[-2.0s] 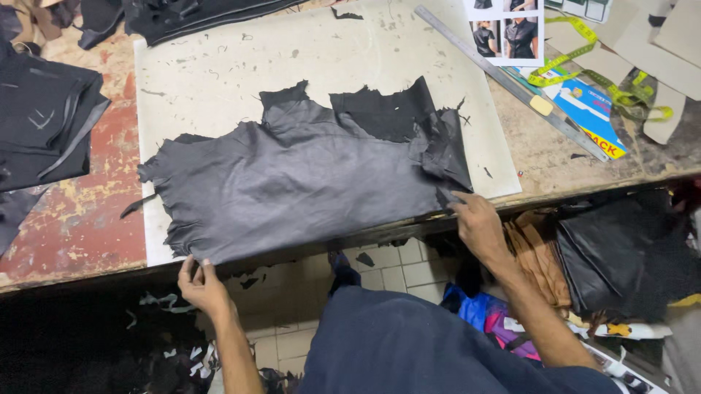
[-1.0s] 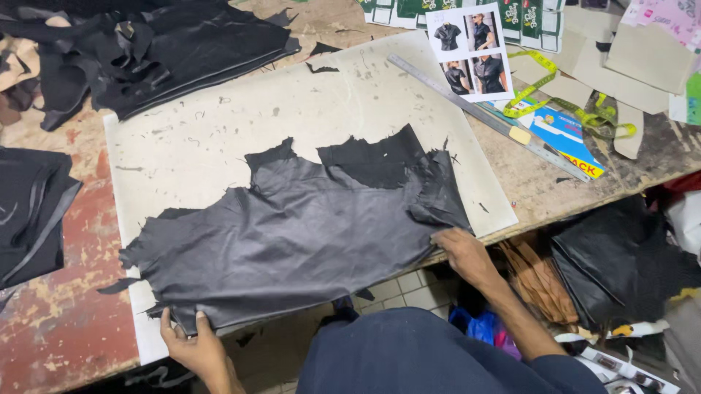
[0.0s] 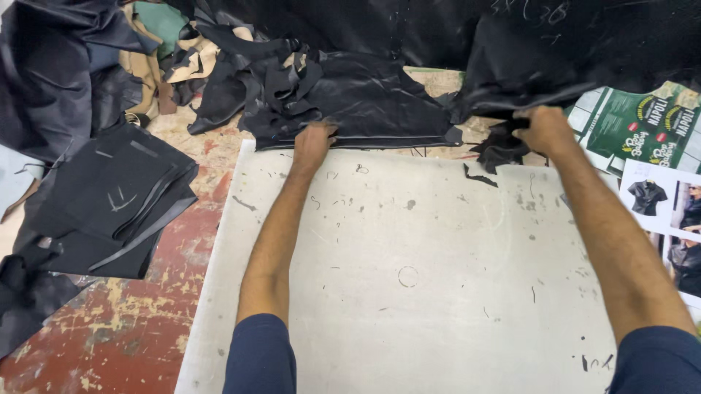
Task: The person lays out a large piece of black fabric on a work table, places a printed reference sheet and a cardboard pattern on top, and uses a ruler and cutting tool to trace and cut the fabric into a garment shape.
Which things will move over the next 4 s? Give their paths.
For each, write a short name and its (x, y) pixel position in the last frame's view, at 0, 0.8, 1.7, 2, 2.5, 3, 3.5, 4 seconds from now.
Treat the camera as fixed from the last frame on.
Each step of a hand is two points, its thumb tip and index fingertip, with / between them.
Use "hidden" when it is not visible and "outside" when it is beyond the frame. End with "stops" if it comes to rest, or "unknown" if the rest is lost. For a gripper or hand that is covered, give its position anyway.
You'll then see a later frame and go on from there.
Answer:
triangular black leather piece with tail: (361, 101) (364, 231) (390, 362) (394, 371) (372, 393) (251, 253) (234, 203) (201, 179)
black cut leather panel with chalk marks: (121, 192) (121, 192) (121, 192) (121, 192) (121, 192) (121, 192) (144, 183) (105, 195)
left hand: (336, 133)/(338, 122) (305, 296)/(313, 279) outside outside outside (194, 305)/(199, 294) (188, 190)/(176, 178) (103, 216)/(108, 211)
right hand: (515, 124)/(520, 99) (446, 294)/(429, 270) outside outside (518, 363)/(514, 354) (306, 117)/(298, 107) (189, 274)/(196, 235) (228, 207)/(226, 197)

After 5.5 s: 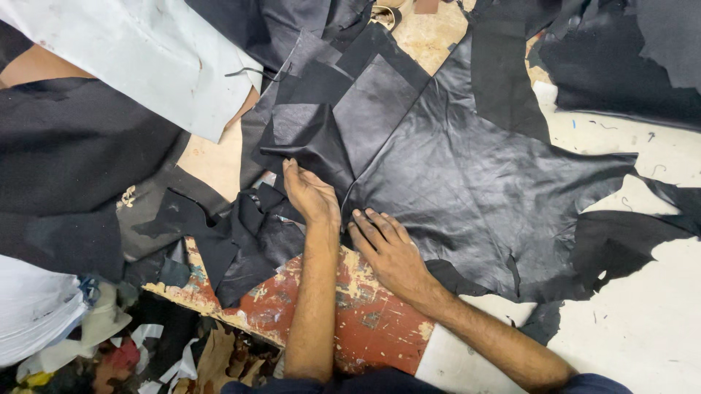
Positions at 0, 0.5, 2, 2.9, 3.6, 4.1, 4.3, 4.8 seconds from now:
triangular black leather piece with tail: (476, 197) (471, 189) outside outside (553, 339) (685, 180) hidden outside
black leather hide stamped 043: (635, 60) (635, 60) (635, 60) (635, 60) (635, 60) (644, 40) outside outside
black cut leather panel with chalk marks: (305, 137) (303, 134) (366, 133) stops
left hand: (292, 165)/(291, 153) (286, 156)/(286, 153) (579, 317)/(586, 288) outside (465, 285)/(454, 258) (499, 126)/(495, 109) outside outside
right hand: (372, 250)/(354, 224) (368, 244)/(350, 220) outside outside (619, 286)/(602, 256) outside outside outside

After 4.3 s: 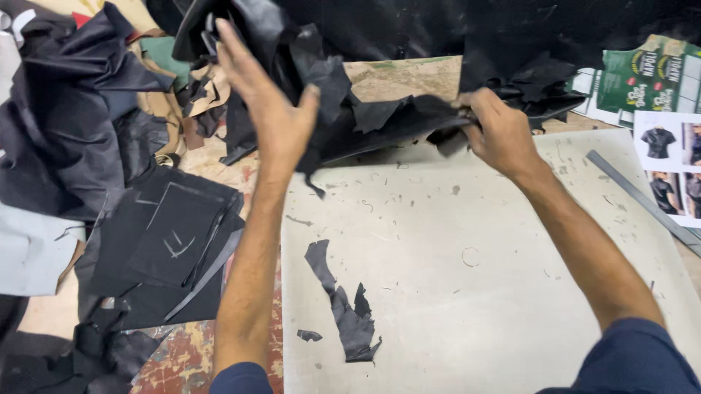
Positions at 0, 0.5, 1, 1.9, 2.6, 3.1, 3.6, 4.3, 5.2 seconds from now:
triangular black leather piece with tail: (268, 60) (295, 78) stops
black leather hide stamped 043: (383, 123) outside (537, 351) (489, 318) (533, 347) (687, 239) (525, 275) (521, 286) (537, 295)
left hand: (314, 102)/(258, 45) outside/(598, 348) (404, 285)/(396, 276) (347, 353)/(335, 354) (357, 353)/(360, 335) (362, 222)/(374, 228) (360, 354)/(353, 345) (376, 374)/(359, 367) outside/(554, 359)
right hand: (461, 124)/(462, 108) outside (691, 296)/(688, 272) (598, 320)/(607, 326) (672, 315)/(654, 293) outside (620, 333)/(621, 310) (556, 309)/(576, 274) (479, 352)/(468, 306)

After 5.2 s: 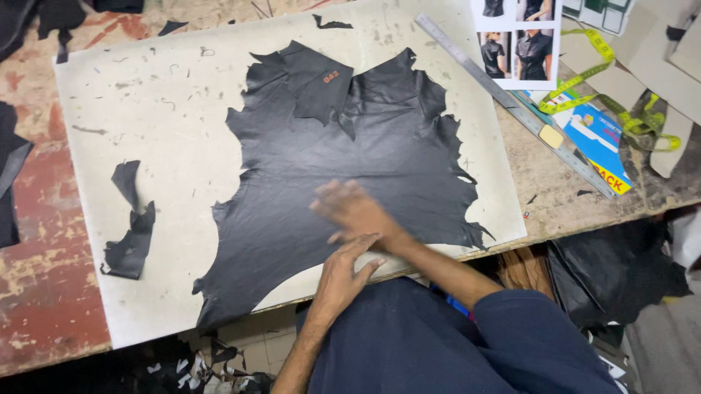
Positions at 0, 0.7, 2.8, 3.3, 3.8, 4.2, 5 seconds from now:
black leather hide stamped 043: (345, 175) (362, 169) stops
green printed cardboard pattern: (597, 11) (597, 11) (597, 11) (556, 33) (521, 52) (416, 222) (351, 278)
left hand: (383, 263)/(379, 233) (337, 60)/(330, 27) (219, 290)/(192, 305) (226, 272)/(196, 285) (401, 213)/(353, 182) (359, 267)/(334, 243) (284, 307)/(263, 304)
right hand: (332, 240)/(319, 200) (343, 222)/(331, 185) unknown

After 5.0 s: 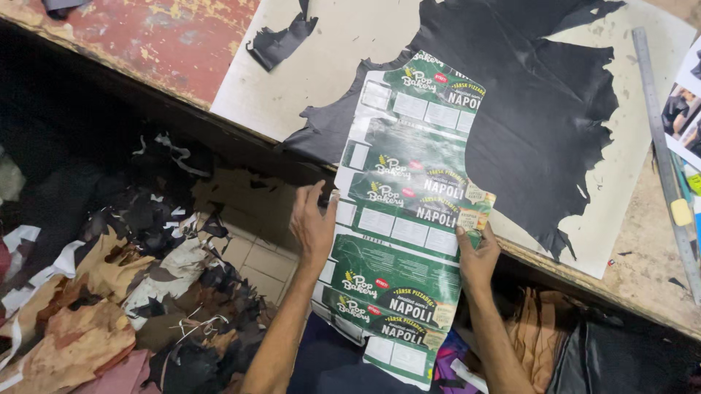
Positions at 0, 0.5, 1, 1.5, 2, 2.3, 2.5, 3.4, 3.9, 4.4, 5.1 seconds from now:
green printed cardboard pattern: (407, 213) (409, 218) (402, 213) (381, 214) (325, 151) (287, 128) (289, 127) (288, 128) (275, 118) (267, 170) (363, 179)
left hand: (337, 197)/(322, 182) (426, 126)/(398, 84) (424, 127)/(394, 85) (409, 128)/(386, 88) (375, 123)/(362, 83) (322, 140)/(304, 87) (322, 141)/(303, 86) (351, 119)/(340, 62) (342, 122)/(338, 66) (355, 130)/(352, 72) (414, 163)/(407, 107)
right hand: (458, 229)/(464, 214) (452, 231)/(458, 216) (449, 231)/(454, 217) (443, 226)/(461, 205) (374, 175)/(416, 136) (344, 147)/(381, 87) (349, 151)/(392, 93) (371, 159)/(377, 154) (349, 127)/(345, 131) (392, 166)/(387, 168) (413, 239)/(435, 206)

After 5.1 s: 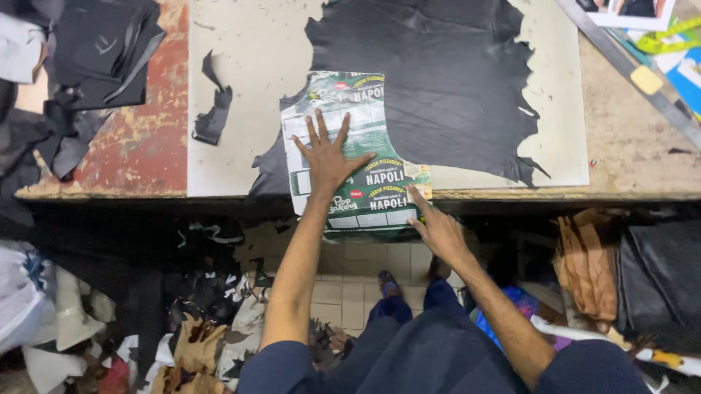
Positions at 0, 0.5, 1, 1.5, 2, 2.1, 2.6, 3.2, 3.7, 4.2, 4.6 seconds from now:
green printed cardboard pattern: (356, 186) (360, 185) (356, 177) (354, 172) (359, 173) (358, 176) (358, 175) (361, 175) (356, 176) (353, 178) (354, 182)
left hand: (377, 156)/(347, 112) (381, 154)/(352, 110) (376, 158)/(349, 116) (377, 156)/(352, 116) (363, 142)/(312, 119) (358, 140)/(304, 124) (361, 140)/(307, 124) (360, 133)/(311, 121) (362, 132)/(311, 117) (359, 134)/(313, 116) (353, 140)/(313, 120)
right hand: (408, 222)/(412, 184) (419, 215)/(416, 181) (408, 148)/(405, 134) (366, 116)/(366, 69) (370, 110)/(368, 76) (372, 106)/(369, 78) (373, 97)/(370, 80) (373, 96)/(372, 78) (372, 97)/(354, 71) (365, 129)/(347, 114) (364, 141)/(349, 130)

